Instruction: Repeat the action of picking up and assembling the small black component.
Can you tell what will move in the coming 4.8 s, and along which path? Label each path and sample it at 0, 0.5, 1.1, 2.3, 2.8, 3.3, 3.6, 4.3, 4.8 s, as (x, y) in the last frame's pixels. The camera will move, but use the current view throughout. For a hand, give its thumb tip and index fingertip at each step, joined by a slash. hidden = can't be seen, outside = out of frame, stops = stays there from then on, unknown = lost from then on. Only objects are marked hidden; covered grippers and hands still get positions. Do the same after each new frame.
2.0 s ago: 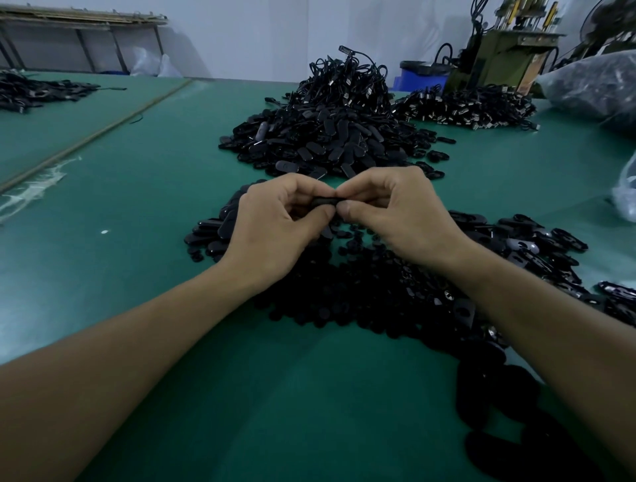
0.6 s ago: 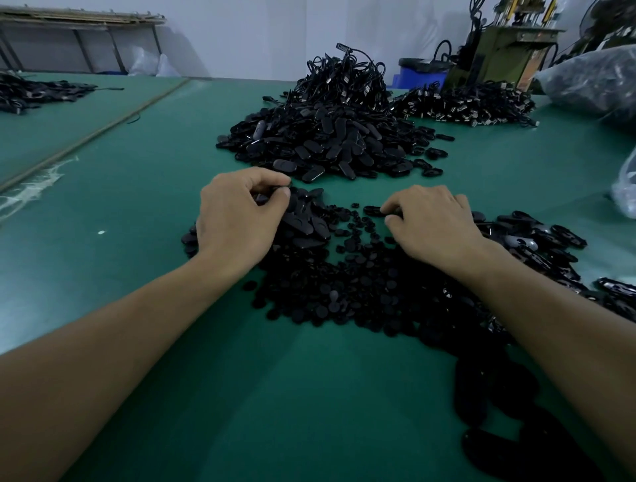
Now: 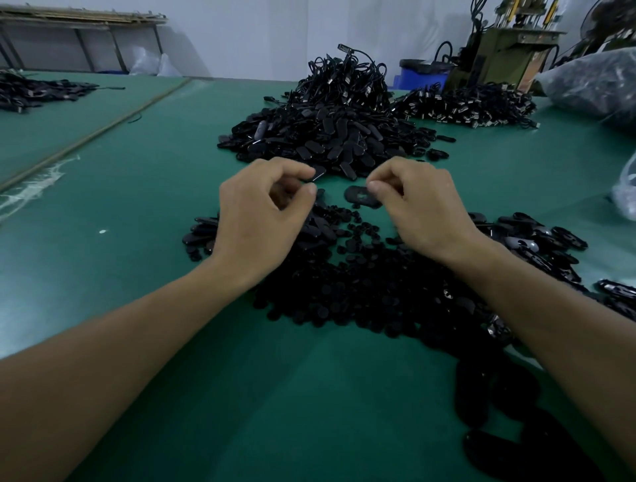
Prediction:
black oval plastic shell: (363, 196) (333, 198) (334, 195) (323, 187) (311, 182) (320, 192) (320, 192) (327, 189) (328, 188)
left hand: (309, 185)/(314, 172) (318, 193)/(322, 187) (322, 187)/(325, 183) (313, 186)/(316, 165) (305, 186)/(302, 170) (318, 196)/(314, 183) (316, 197)/(311, 182) (329, 198)/(323, 177) (329, 200)/(329, 183)
right hand: (373, 178)/(366, 186) (342, 200)/(338, 194) (341, 195)/(344, 193) (313, 253)/(322, 254) (325, 229)/(322, 232) (330, 214)/(321, 205) (336, 206)/(328, 203) (338, 188)/(342, 184) (335, 195)/(337, 187)

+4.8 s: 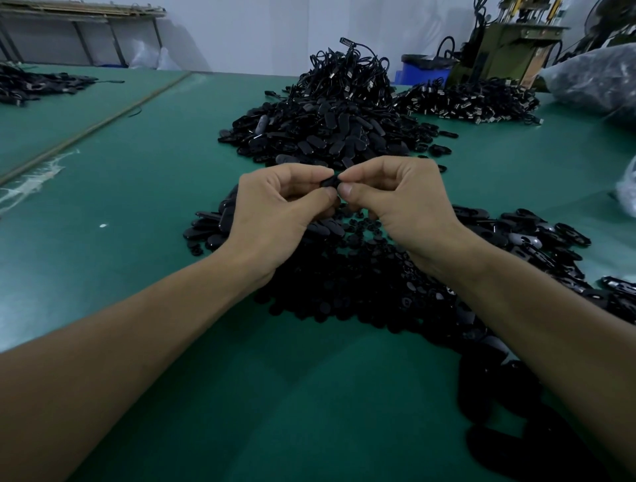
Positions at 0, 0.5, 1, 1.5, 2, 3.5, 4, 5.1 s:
left hand: (331, 194)/(332, 177) (329, 189)/(333, 176) (326, 193)/(325, 180) (329, 197)/(327, 181) (334, 203)/(328, 186) (300, 179)/(310, 175) (313, 190)/(323, 187) (309, 190)/(319, 186)
right hand: (338, 189)/(340, 182) (339, 185)/(341, 179) (337, 191)/(330, 183) (340, 201)/(340, 190) (339, 200)/(340, 194) (389, 207)/(389, 210) (384, 201)/(400, 219) (384, 198)/(384, 199)

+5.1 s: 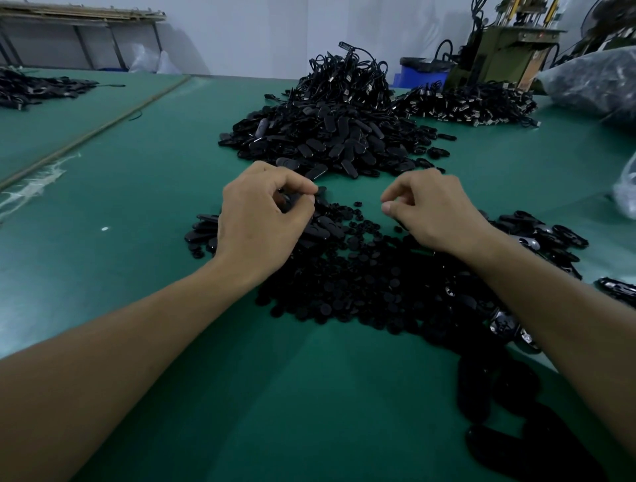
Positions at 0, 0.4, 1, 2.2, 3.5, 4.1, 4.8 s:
black oval plastic shell: hidden (355, 198) (333, 194) (314, 185) (328, 185) (329, 185) (332, 190)
left hand: (309, 193)/(318, 190) (352, 209)/(343, 190) (324, 190)/(324, 179) (307, 188)/(310, 175) (322, 192)/(321, 179) (327, 192)/(326, 177) (336, 200)/(335, 183)
right hand: (383, 201)/(383, 202) (353, 180)/(356, 179) (341, 196)/(341, 193) (342, 216)/(339, 227) (350, 185)/(340, 173) (338, 186)/(337, 182) (344, 190)/(343, 186)

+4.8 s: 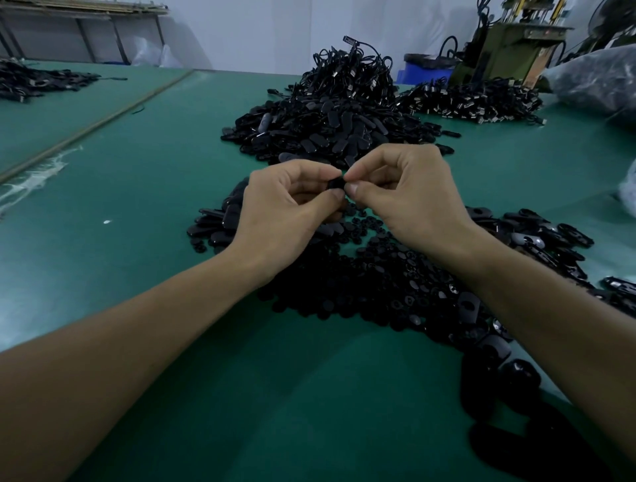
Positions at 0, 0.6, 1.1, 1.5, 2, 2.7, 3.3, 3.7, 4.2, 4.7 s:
black oval plastic shell: hidden hidden hidden hidden hidden (383, 183) (343, 185) (335, 185) (326, 185) (324, 179)
left hand: (341, 194)/(340, 177) (335, 192)/(337, 182) (339, 201)/(337, 183) (339, 204)/(334, 191) (306, 175)/(312, 168) (306, 172)/(310, 164) (330, 185)/(339, 173) (344, 181)/(336, 169) (329, 165)/(328, 158) (311, 162)/(313, 167)
right hand: (348, 185)/(347, 181) (345, 185)/(339, 173) (346, 196)/(348, 191) (347, 198)/(347, 196) (405, 205)/(402, 199) (386, 185)/(375, 160) (354, 174)/(359, 178) (349, 183)/(339, 167) (342, 230)/(354, 231) (348, 207)/(349, 210)

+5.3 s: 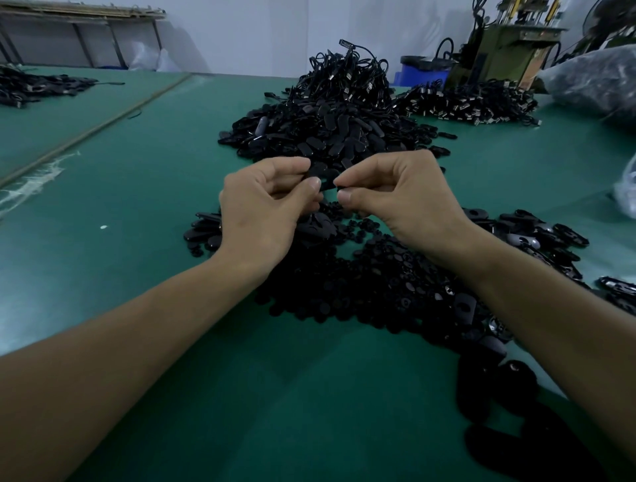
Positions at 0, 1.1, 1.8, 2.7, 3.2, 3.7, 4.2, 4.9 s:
black oval plastic shell: (318, 176) (338, 185) (335, 185) (325, 191) (333, 191) (331, 197) (325, 199) hidden
left hand: (314, 182)/(310, 167) (336, 194)/(340, 177) (331, 190)/(338, 175) (332, 195)/(330, 186) (335, 196)/(330, 180) (335, 206)/(331, 189) (323, 198)/(324, 185) (289, 188)/(289, 180)
right hand: (337, 194)/(336, 185) (345, 187)/(368, 186) (349, 190)/(359, 184) (336, 193)/(343, 188) (340, 199)/(339, 188) (338, 201)/(333, 199) (358, 180)/(343, 180) (424, 200)/(401, 189)

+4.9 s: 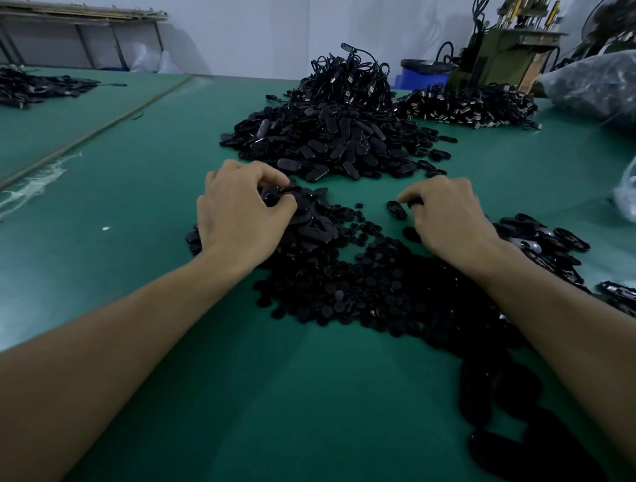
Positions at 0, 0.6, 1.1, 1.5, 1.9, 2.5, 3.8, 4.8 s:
black oval plastic shell: (414, 203) (343, 199) (331, 183) (331, 180) (329, 184) (326, 185) (334, 195) (333, 193)
left hand: (291, 191)/(291, 182) (333, 195)/(337, 189) (333, 191)/(330, 176) (324, 191)/(322, 155) (322, 190)/(327, 172) (321, 191)/(321, 175) (339, 203)/(345, 185) (334, 198)/(334, 181)
right hand: (425, 204)/(402, 193) (347, 201)/(352, 187) (342, 199)/(342, 199) (335, 241)/(342, 242) (352, 199)/(350, 202) (349, 193)/(350, 186) (345, 194)/(342, 193) (344, 201)/(342, 192)

